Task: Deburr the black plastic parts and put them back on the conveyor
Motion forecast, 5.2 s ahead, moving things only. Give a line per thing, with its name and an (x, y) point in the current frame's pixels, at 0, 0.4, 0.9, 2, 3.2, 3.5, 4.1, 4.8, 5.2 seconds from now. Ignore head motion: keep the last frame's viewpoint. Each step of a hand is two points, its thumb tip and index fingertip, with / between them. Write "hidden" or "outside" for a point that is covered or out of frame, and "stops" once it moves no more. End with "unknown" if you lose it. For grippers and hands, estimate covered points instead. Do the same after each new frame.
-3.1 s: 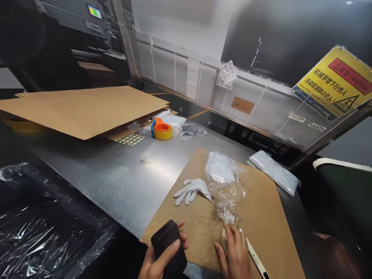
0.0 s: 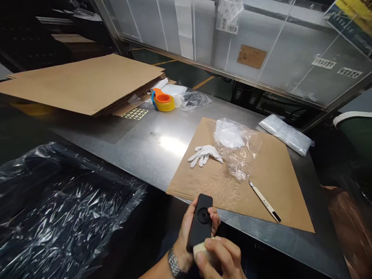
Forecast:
black plastic housing: (201, 223) (202, 222) (201, 220) (192, 205) (190, 207) (189, 207) (184, 205) (178, 207) (180, 208)
beige sanding block: (203, 253) (243, 193) stops
cream-handled deburring knife: (264, 201) (264, 201) (264, 201) (206, 254) (204, 252) (203, 256) (207, 247) (202, 245) (203, 247)
left hand: (203, 197)/(209, 203) (204, 193)/(212, 187) (210, 200)/(212, 197) (179, 187)/(188, 177) (174, 192)/(183, 176) (171, 194)/(180, 177) (163, 196)/(171, 178) (154, 211)/(162, 185) (156, 211)/(164, 185)
right hand: (207, 258)/(197, 253) (241, 196)/(238, 185) (247, 194)/(246, 185) (202, 250)/(203, 272) (198, 247)/(202, 273) (199, 245)/(198, 269) (207, 251)/(205, 237) (213, 250)/(205, 233) (216, 250)/(206, 235)

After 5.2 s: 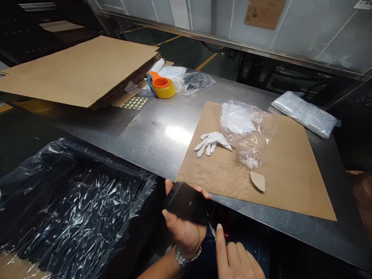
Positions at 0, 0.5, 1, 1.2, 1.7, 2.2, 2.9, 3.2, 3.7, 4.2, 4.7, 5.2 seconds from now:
black plastic housing: (188, 204) (194, 198) (196, 202) (199, 199) (200, 202) (203, 204) (208, 204) (209, 204) (213, 204) (213, 195) (221, 208) (224, 216)
cream-handled deburring knife: (217, 242) (229, 228) (228, 227) (234, 224) (234, 232) (235, 233) (237, 231) (236, 231) (237, 229) (265, 227) (291, 195) (291, 195)
left hand: (161, 209)/(168, 179) (174, 186)/(181, 170) (172, 193)/(181, 172) (181, 185)/(188, 170) (182, 185)/(191, 170) (184, 185)/(193, 170) (198, 179)/(205, 170) (200, 179)/(207, 171) (204, 180)/(209, 170) (204, 174)/(214, 167) (218, 185)/(234, 200) (226, 193)/(235, 202)
right hand: (230, 243)/(219, 227) (233, 236)/(227, 215) (217, 223)/(223, 241) (232, 224)/(229, 235) (234, 236)/(232, 221) (235, 235)/(233, 221) (237, 234)/(241, 244) (237, 233)/(242, 243) (234, 226)/(240, 240) (260, 206)/(250, 215) (250, 209)/(246, 196) (215, 245)/(215, 211)

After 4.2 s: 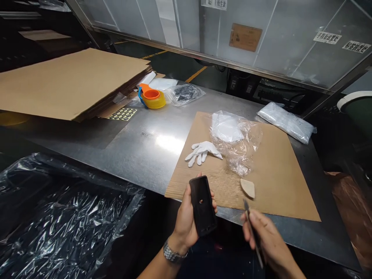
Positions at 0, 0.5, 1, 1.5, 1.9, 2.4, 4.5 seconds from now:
black plastic housing: (203, 205) (211, 219) (214, 226) (219, 241) (215, 233) (215, 233) hidden
cream-handled deburring knife: (253, 234) (276, 199) stops
left hand: (194, 184)/(204, 177) (208, 194)/(224, 209) (216, 202)/(225, 210) (216, 209)/(235, 238) (212, 205)/(230, 225) (214, 203)/(227, 225) unknown
right hand: (249, 213)/(241, 223) (239, 217)/(235, 203) (204, 258)/(205, 222) (224, 215)/(218, 211) (239, 218)/(232, 206) outside/(211, 271) (231, 131)/(231, 130)

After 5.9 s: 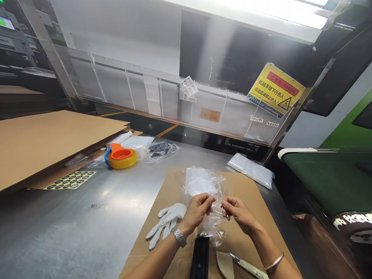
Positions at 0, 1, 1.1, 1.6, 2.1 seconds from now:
black plastic housing: (201, 259) (199, 273) (199, 271) outside outside
small clear plastic bag: (215, 211) (184, 236) (183, 240) (186, 250) (194, 272)
left hand: (215, 196)/(214, 206) (182, 238)/(189, 236) (178, 242)/(184, 240) (183, 269)/(189, 269) outside
right hand: (221, 202)/(224, 210) (202, 263)/(206, 268) (202, 274)/outside outside outside/(209, 276)

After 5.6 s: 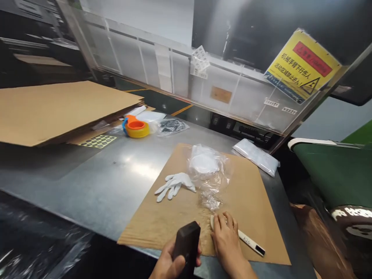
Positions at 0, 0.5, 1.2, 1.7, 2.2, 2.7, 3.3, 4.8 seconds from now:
black plastic housing: (186, 250) outside (171, 276) outside (179, 265) (167, 271) outside outside
beige sanding block: (214, 222) outside (188, 272) (181, 252) outside outside (209, 229) (212, 225)
left hand: (183, 254)/(198, 238) outside (163, 251)/(186, 233) (173, 244)/(195, 241) (173, 239)/(193, 239) (171, 235)/(180, 251) (179, 265)/(184, 254) outside
right hand: (216, 227)/(213, 213) outside/(177, 265) outside/(188, 260) (190, 271)/(187, 244) outside outside (208, 235)/(207, 221) (190, 273)/(191, 278)

